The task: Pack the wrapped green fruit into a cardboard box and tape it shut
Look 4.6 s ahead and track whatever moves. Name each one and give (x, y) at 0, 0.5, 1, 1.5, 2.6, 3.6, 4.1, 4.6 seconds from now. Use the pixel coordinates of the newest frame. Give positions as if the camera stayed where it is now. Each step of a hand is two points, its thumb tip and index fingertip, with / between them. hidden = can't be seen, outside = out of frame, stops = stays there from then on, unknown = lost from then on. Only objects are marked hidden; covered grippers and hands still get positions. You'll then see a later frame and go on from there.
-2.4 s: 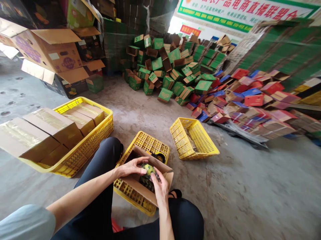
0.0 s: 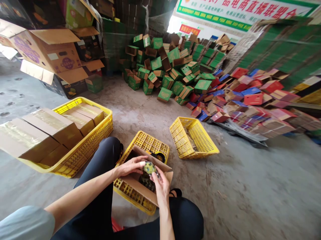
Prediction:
wrapped green fruit: (149, 169) (149, 169) (147, 166) (151, 169) (141, 165) hidden hidden hidden
left hand: (145, 164)/(149, 158) (146, 168)/(149, 163) (145, 159)/(144, 165) (146, 166)/(148, 166) (141, 170)/(145, 157) (142, 169)/(145, 164) (145, 165)/(147, 161) (147, 174)/(150, 169)
right hand: (153, 172)/(154, 166) (154, 171)/(154, 166) (154, 171)/(151, 172) (158, 171)/(154, 170) (152, 178)/(148, 181) (148, 184)/(146, 175) (152, 175)/(150, 176) (155, 169)/(153, 166)

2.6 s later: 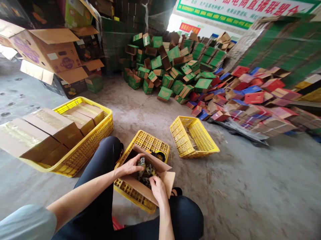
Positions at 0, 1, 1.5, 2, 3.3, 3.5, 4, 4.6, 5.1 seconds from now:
wrapped green fruit: hidden (149, 171) (147, 171) (146, 165) (150, 173) (150, 171) (151, 170) (150, 166) (151, 167)
left hand: (142, 169)/(146, 156) (142, 168)/(145, 163) (145, 164)/(147, 160) (147, 173)/(151, 168) (147, 171)/(150, 172) (147, 170)/(150, 169) (145, 161)/(147, 163) (145, 164)/(148, 156) (145, 167)/(149, 157)
right hand: (152, 177)/(149, 180) (148, 183)/(146, 174) (152, 174)/(150, 175) (155, 168)/(153, 165) (160, 169)/(159, 168) (158, 169)/(159, 164) (158, 170)/(156, 169) (159, 171)/(159, 162) (156, 170)/(156, 166)

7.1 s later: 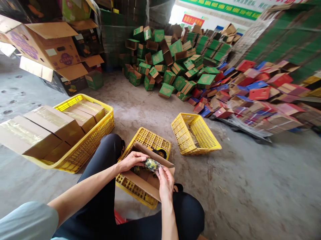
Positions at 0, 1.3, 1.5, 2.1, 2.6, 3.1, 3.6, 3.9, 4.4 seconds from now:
wrapped green fruit: hidden hidden hidden hidden hidden hidden (147, 164) (146, 163) (154, 165)
left hand: (146, 158)/(149, 157) (147, 165)/(149, 151) (147, 161)/(149, 156) (147, 163)/(147, 160) (144, 159)/(144, 153) (145, 163)/(146, 158) (146, 163)/(148, 158) (145, 161)/(147, 157) (147, 156)/(152, 160)
right hand: (161, 167)/(159, 166) (156, 168)/(157, 163) (156, 168)/(158, 163) (161, 165)/(156, 161) (157, 172)/(158, 165) (153, 181)/(149, 177) (150, 172)/(149, 170) (148, 165)/(147, 168) (166, 172)/(164, 171)

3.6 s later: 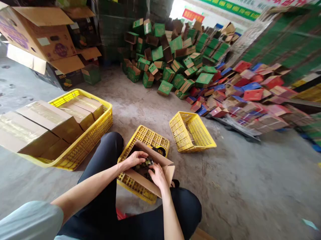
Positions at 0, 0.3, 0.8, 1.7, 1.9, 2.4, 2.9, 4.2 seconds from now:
wrapped green fruit: (147, 162) (146, 161) (155, 163) (151, 165) (152, 165) (153, 166) (153, 168) (152, 163)
left hand: (146, 161)/(148, 156) (146, 159)/(148, 155) (149, 154)/(153, 159) (149, 174)/(154, 158) (148, 160)/(150, 153) (148, 164)/(151, 157) stops
right hand: (150, 169)/(149, 168) (149, 163)/(148, 165) (167, 170)/(165, 169) (155, 168)/(157, 161) (155, 169)/(158, 161) (152, 170)/(160, 159) unknown

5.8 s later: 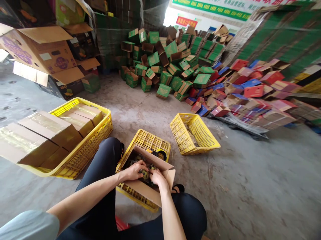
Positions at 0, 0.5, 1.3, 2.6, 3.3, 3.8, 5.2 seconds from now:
wrapped green fruit: hidden (157, 167) (152, 167) (151, 166) stops
left hand: (142, 176)/(149, 172) (145, 174)/(151, 168) (149, 172)/(153, 163) (146, 161)/(146, 160) (147, 164)/(147, 163) (147, 164)/(150, 156) (147, 163)/(149, 161)

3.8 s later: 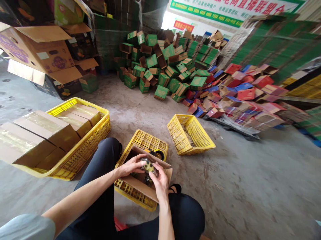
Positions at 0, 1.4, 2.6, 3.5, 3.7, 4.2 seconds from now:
wrapped green fruit: (149, 167) (148, 167) (147, 179) (147, 181) stops
left hand: (145, 163)/(148, 156) (146, 162)/(148, 161) (139, 152)/(141, 161) (139, 152)/(142, 161) (144, 156)/(144, 161) (145, 164)/(147, 161)

